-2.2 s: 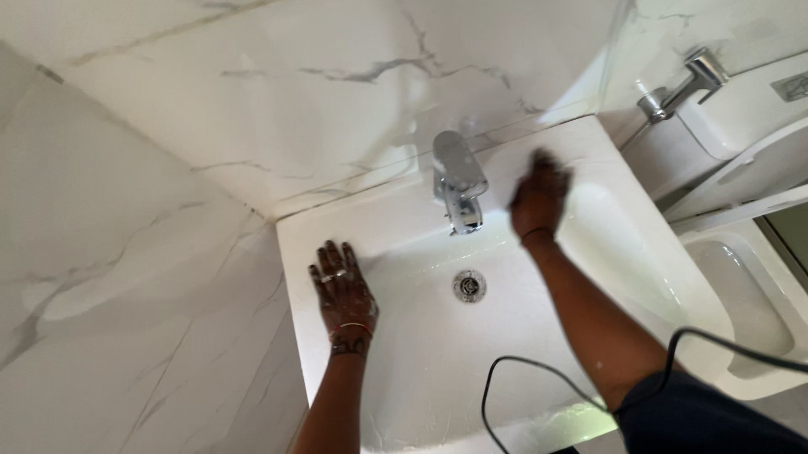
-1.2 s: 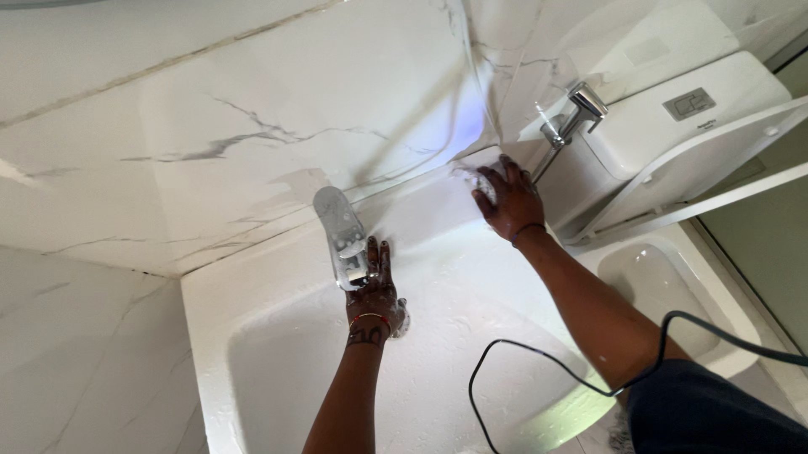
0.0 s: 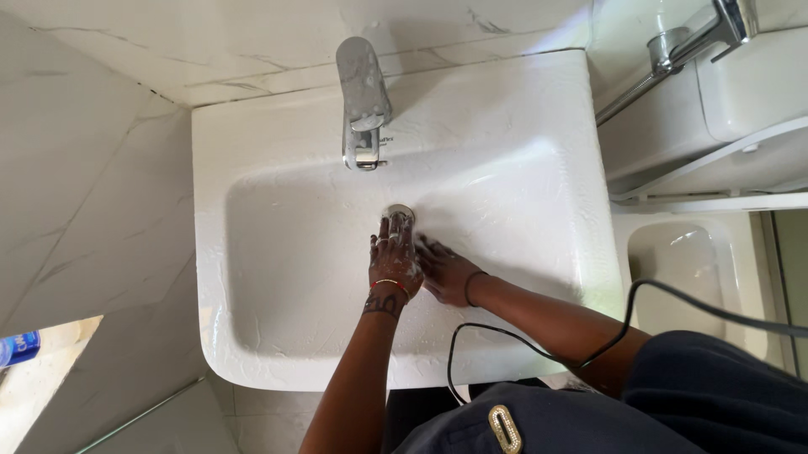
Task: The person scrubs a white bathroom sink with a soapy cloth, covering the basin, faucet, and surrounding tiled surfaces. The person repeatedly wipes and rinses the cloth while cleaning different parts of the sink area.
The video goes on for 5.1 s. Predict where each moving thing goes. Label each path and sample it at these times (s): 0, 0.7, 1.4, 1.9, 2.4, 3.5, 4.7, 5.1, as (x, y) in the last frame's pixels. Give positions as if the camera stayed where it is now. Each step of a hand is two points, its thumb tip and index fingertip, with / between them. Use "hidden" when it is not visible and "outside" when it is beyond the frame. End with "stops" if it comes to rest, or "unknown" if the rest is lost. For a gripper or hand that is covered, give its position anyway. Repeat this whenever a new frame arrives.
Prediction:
small soapy white cloth: (420, 245) (399, 257) (359, 289) (385, 237) (334, 193) (226, 157) (236, 303) (248, 201)
left hand: (412, 265)/(405, 217) (376, 291)/(374, 271) (327, 325)/(322, 304) (298, 298)/(294, 272) (288, 280)/(276, 243) (267, 266)/(242, 234) (201, 292)/(209, 266) (276, 323)/(243, 304)
right hand: (422, 283)/(408, 253) (408, 286)/(402, 265) (384, 306)/(362, 293) (361, 274)/(377, 237) (322, 214)/(329, 177) (258, 184)/(212, 159) (257, 326)/(222, 324) (262, 232)/(244, 215)

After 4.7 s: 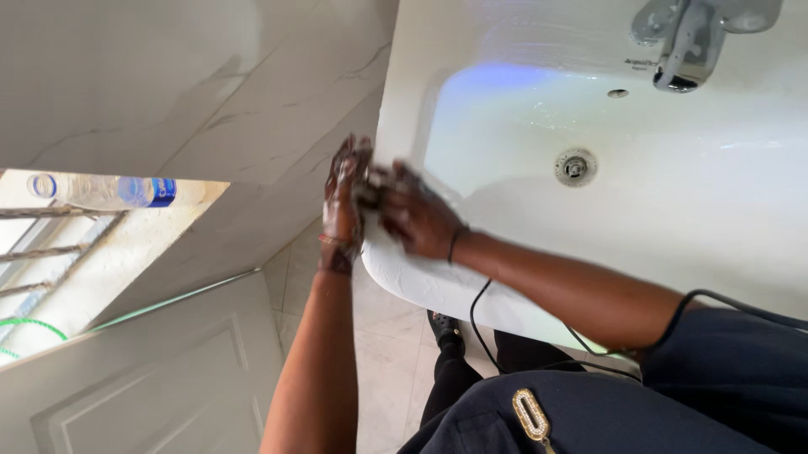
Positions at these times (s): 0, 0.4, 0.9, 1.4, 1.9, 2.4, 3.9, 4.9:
small soapy white cloth: (375, 187) (422, 79) (384, 183) outside (556, 66) (657, 158) (500, 150) (540, 226)
left hand: (349, 160)/(352, 137) (404, 224)/(375, 191) (376, 189)/(367, 163) (425, 207)/(406, 149) (441, 174)/(418, 106) (446, 165)/(425, 93) (468, 172)/(472, 128) (424, 247)/(423, 241)
right hand: (385, 219)/(356, 203) (420, 121)/(410, 94) (392, 254)/(384, 204) (413, 45)/outside (578, 113)/(569, 70) (607, 123)/(647, 136) (479, 194)/(484, 181) (540, 230)/(550, 234)

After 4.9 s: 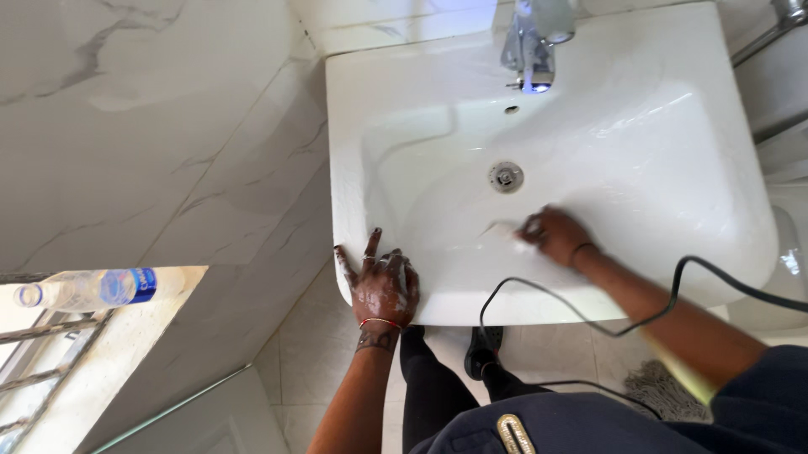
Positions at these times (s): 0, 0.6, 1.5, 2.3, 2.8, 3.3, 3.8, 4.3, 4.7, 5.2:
small soapy white cloth: (515, 232) (436, 180) (568, 164) (540, 247) (679, 216) (447, 253) (562, 255) (581, 202) (383, 208) (353, 121)
left hand: (408, 269)/(407, 265) (403, 270)/(401, 263) (394, 256)/(394, 245) (394, 249)/(394, 244) (413, 259)/(406, 256) (415, 259)/(412, 242) (401, 264)/(404, 250) (395, 257)/(401, 249) (390, 274)/(367, 220) (381, 279)/(362, 230)
right hand: (515, 235)/(527, 237) (448, 197)/(439, 166) (533, 211)/(548, 174) (526, 252)/(523, 244) (651, 234)/(655, 221) (442, 268)/(445, 248) (551, 249)/(559, 242) (557, 213)/(568, 192) (380, 230)/(376, 194) (352, 143)/(341, 120)

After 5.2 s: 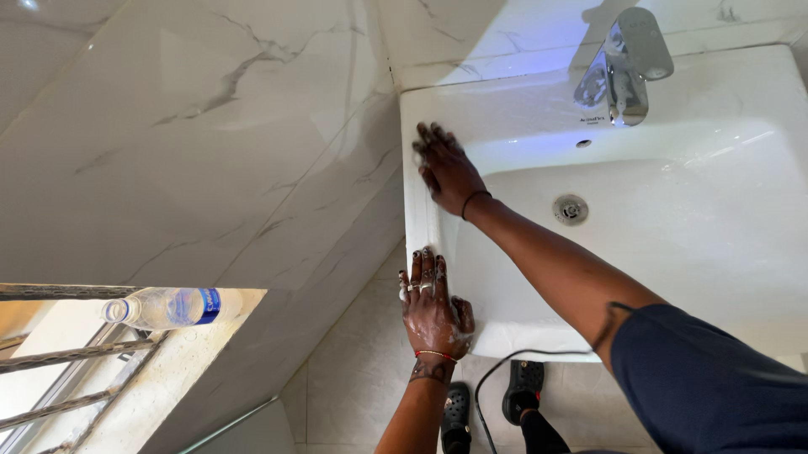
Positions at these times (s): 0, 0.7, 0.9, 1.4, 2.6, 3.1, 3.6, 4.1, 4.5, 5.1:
small soapy white cloth: (424, 149) (424, 151) (430, 233) (469, 230) (730, 219) (795, 251) (763, 102) (624, 83) (691, 61) (763, 84)
left hand: (454, 303)/(437, 255) (449, 294)/(418, 256) (446, 290)/(417, 256) (435, 295)/(426, 257) (674, 335)/(647, 300) (705, 354)/(675, 320) (679, 330)/(665, 299) (584, 150)/(585, 113) (573, 119)/(571, 103) (570, 120)/(570, 100)
right hand: (422, 169)/(412, 147) (421, 178)/(410, 158) (431, 278)/(414, 241) (459, 248)/(461, 216) (722, 244)/(718, 214) (782, 291)/(784, 247) (734, 132)/(746, 101) (625, 104)/(612, 70) (665, 91)/(676, 59) (738, 96)/(772, 74)

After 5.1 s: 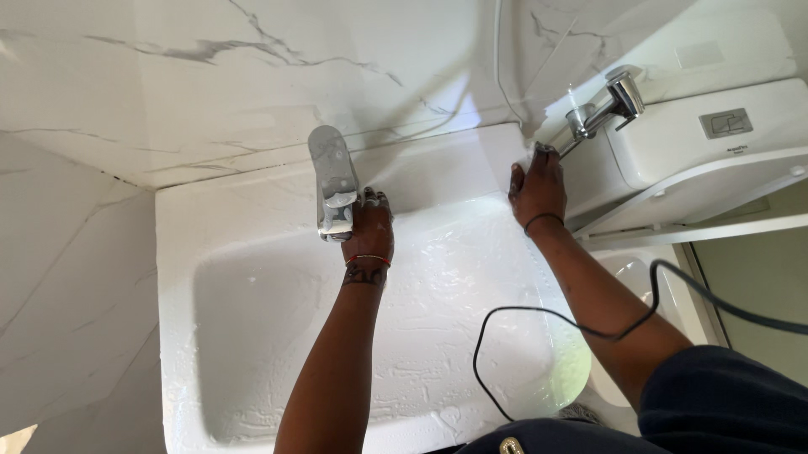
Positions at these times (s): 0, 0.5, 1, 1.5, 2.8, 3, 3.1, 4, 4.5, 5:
small soapy white cloth: (533, 156) (431, 153) (560, 264) (407, 177) (515, 257) (487, 142) (435, 146) (448, 143) (508, 281) (454, 351)
left hand: (379, 210)/(377, 190) (381, 211)/(380, 201) (392, 211)/(389, 197) (390, 206)/(390, 206) (397, 202)/(397, 201) (396, 206)/(396, 205) (397, 206)/(397, 205) (386, 212)/(383, 189) (494, 348)/(473, 309) (421, 398)/(412, 377)
right hand: (516, 170)/(539, 146) (422, 181)/(413, 152) (545, 302)/(553, 264) (410, 212)/(399, 187) (527, 288)/(503, 270) (467, 168)/(471, 138) (429, 174)/(428, 146) (453, 172)/(440, 145) (513, 308)/(497, 293) (454, 380)/(448, 364)

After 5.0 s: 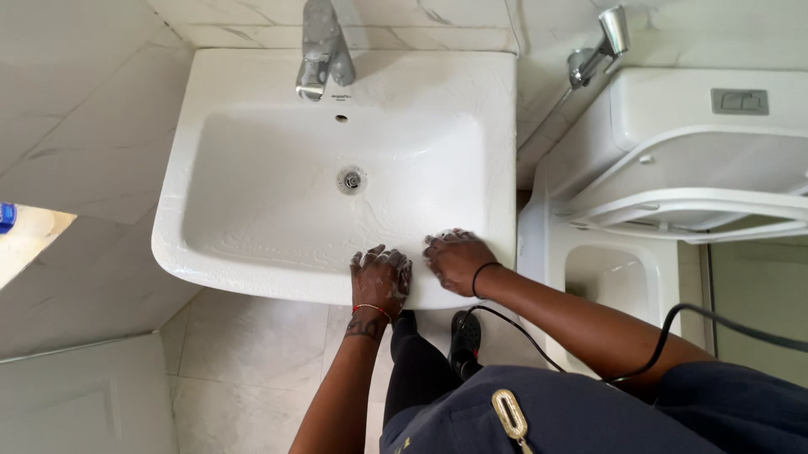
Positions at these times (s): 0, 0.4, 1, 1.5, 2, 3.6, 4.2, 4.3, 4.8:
small soapy white cloth: (442, 242) (429, 192) (439, 166) (433, 181) (305, 210) (201, 154) (208, 238) (202, 232) hidden
left hand: (402, 270)/(399, 254) (361, 273)/(357, 263) (342, 274)/(337, 270) (273, 255)/(270, 251) (267, 248)/(266, 245) (232, 258)/(195, 231) (229, 255)/(193, 235) (232, 256)/(193, 236) (230, 256)/(199, 232)
right hand: (435, 263)/(433, 254) (422, 225)/(416, 198) (421, 201)/(422, 169) (439, 209)/(424, 184) (323, 234)/(298, 212) (227, 192)/(211, 158) (241, 264)/(210, 241) (223, 253)/(193, 238) unknown

